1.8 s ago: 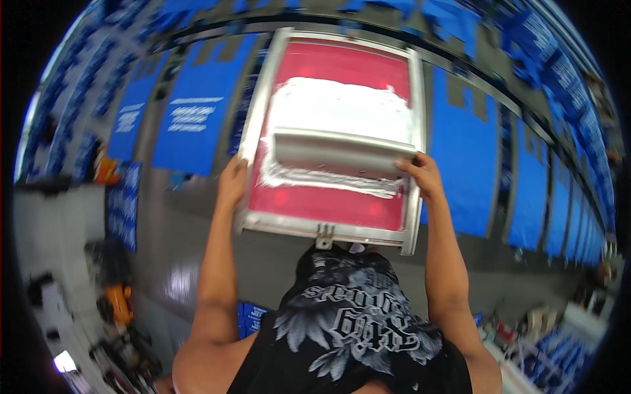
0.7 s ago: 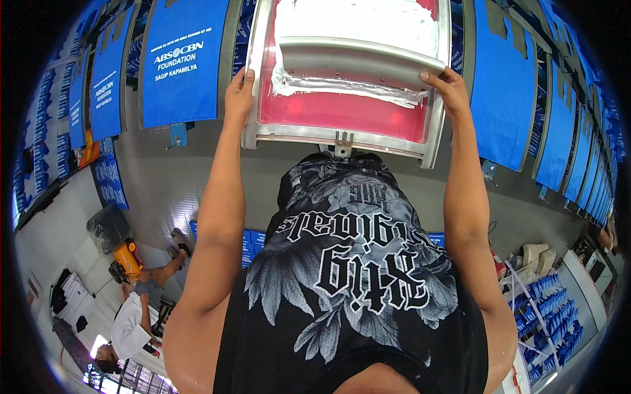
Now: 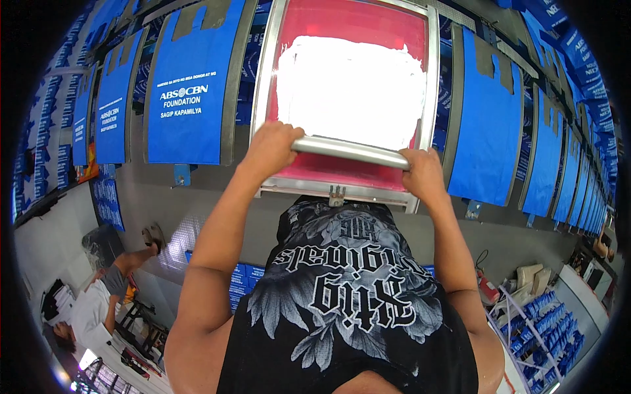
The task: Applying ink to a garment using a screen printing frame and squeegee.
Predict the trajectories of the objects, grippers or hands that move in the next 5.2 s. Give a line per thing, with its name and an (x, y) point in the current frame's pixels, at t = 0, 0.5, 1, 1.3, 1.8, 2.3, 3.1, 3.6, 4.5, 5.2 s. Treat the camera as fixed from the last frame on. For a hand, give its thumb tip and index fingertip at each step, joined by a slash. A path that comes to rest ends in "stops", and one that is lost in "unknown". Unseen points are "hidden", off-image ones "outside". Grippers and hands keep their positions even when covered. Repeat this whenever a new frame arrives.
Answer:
metal-handled squeegee: (350, 153) (349, 144) (356, 67) (350, 128) (352, 140) (353, 156) (354, 38) (348, 144) (346, 159) (347, 165)
left hand: (297, 147)/(300, 133) (291, 152)/(299, 132) (307, 76)/(303, 66) (297, 128)/(303, 114) (298, 136)/(304, 124) (296, 151)/(304, 137) (339, 206)/(336, 216) (347, 203)/(346, 218) (300, 167)/(297, 151) (293, 166)/(301, 148)
right hand: (412, 168)/(403, 152) (409, 157)/(401, 142) (416, 92)/(405, 77) (408, 141)/(398, 124) (410, 149)/(400, 135) (411, 163)/(400, 149) (408, 54)/(397, 35) (391, 154)/(379, 137) (405, 168)/(398, 156) (408, 175)/(399, 160)

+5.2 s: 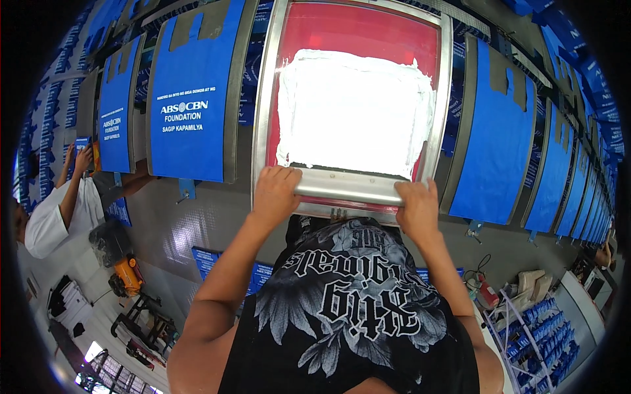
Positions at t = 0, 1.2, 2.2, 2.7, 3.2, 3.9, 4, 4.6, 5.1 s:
aluminum screen printing frame with red mesh: (353, 106) (353, 106) (354, 106) (354, 105) (359, 106) (481, 153) (486, 153) (477, 157) (482, 146)
metal-handled squeegee: (348, 187) (353, 182) (363, 45) (348, 187) (355, 139) (485, 185) (491, 180) (485, 165) (489, 201)
left hand: (294, 186)/(302, 170) (296, 173)/(305, 161) (344, 225)/(340, 234) (343, 221)/(338, 234) (272, 162)/(266, 157) (407, 173)/(394, 158) (424, 177)/(411, 164) (427, 161)/(412, 149) (465, 204)/(466, 185)
right hand: (408, 199)/(400, 183) (409, 192)/(401, 177) (414, 58)/(399, 41) (385, 199)/(379, 186) (411, 153)/(412, 140) (517, 207)/(519, 195) (523, 200)/(524, 190) (520, 183)/(520, 172) (515, 209)/(517, 196)

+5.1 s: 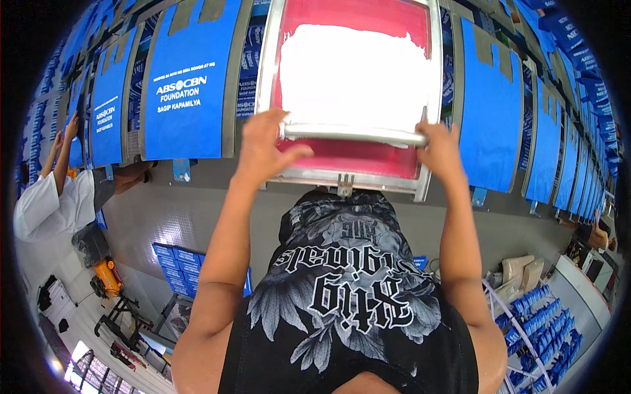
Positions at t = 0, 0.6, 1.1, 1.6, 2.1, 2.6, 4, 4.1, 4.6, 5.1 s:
aluminum screen printing frame with red mesh: (352, 81) (352, 81) (352, 81) (352, 81) (352, 81) (352, 81) (355, 78) (352, 78) (345, 88) (395, 87)
metal-handled squeegee: (353, 134) (352, 94) (358, 46) (360, 49) (360, 56) (358, 85) (355, 141) (352, 130) (349, 97) (403, 111)
left hand: (299, 139)/(289, 114) (296, 111)/(302, 90) (307, 57)/(304, 46) (312, 57)/(309, 46) (313, 63)/(311, 48) (308, 90)/(308, 76) (349, 188)/(345, 203) (345, 187)/(341, 202) (252, 121)/(243, 122) (325, 126)/(316, 117)
right hand: (423, 147)/(419, 129) (413, 112)/(404, 99) (416, 68)/(405, 56) (420, 71)/(408, 58) (420, 77)/(409, 64) (417, 106)/(408, 91) (391, 152)/(382, 134) (399, 144)/(394, 126) (411, 112)/(411, 105) (461, 131)/(459, 122)

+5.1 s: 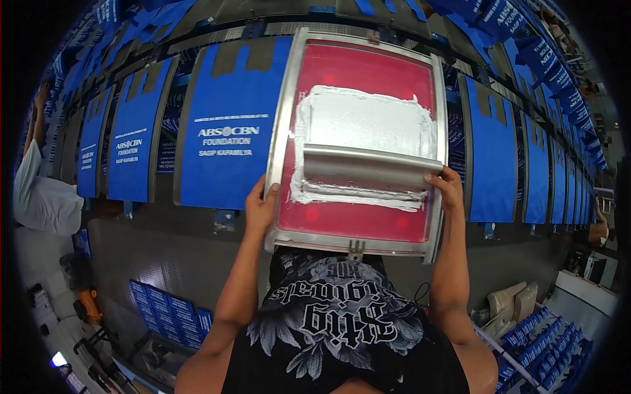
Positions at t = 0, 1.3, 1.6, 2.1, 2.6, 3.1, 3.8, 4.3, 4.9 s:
metal-handled squeegee: (371, 168) (372, 182) (372, 187) (369, 200) (365, 138) (368, 119) (371, 194) (366, 105) (360, 93)
left hand: (285, 192)/(279, 181) (303, 190)/(286, 174) (328, 186)/(326, 176) (321, 209)/(325, 192) (326, 149)/(321, 138) (332, 132)/(325, 120) (325, 196)/(327, 180) (333, 106)/(323, 89) (369, 246)/(367, 259)
right hand: (436, 181)/(435, 171) (422, 184)/(422, 172) (422, 192)/(412, 180) (418, 203)/(408, 188) (417, 151)/(406, 140) (418, 134)/(406, 123) (420, 195)/(410, 182) (414, 110)/(402, 100) (397, 98)/(384, 85)

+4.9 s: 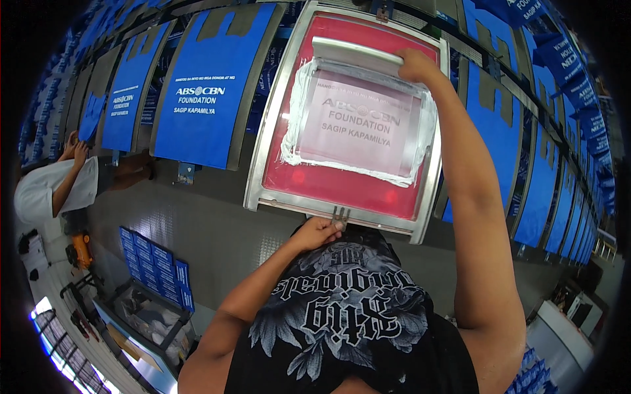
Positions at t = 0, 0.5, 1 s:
metal-handled squeegee: (367, 58) (351, 182) (361, 140)
left hand: (342, 224)/(338, 236) (344, 218)/(335, 232) (285, 157)/(275, 164)
right hand: (407, 71)/(397, 55) (383, 194)/(376, 180) (414, 158)/(414, 144)

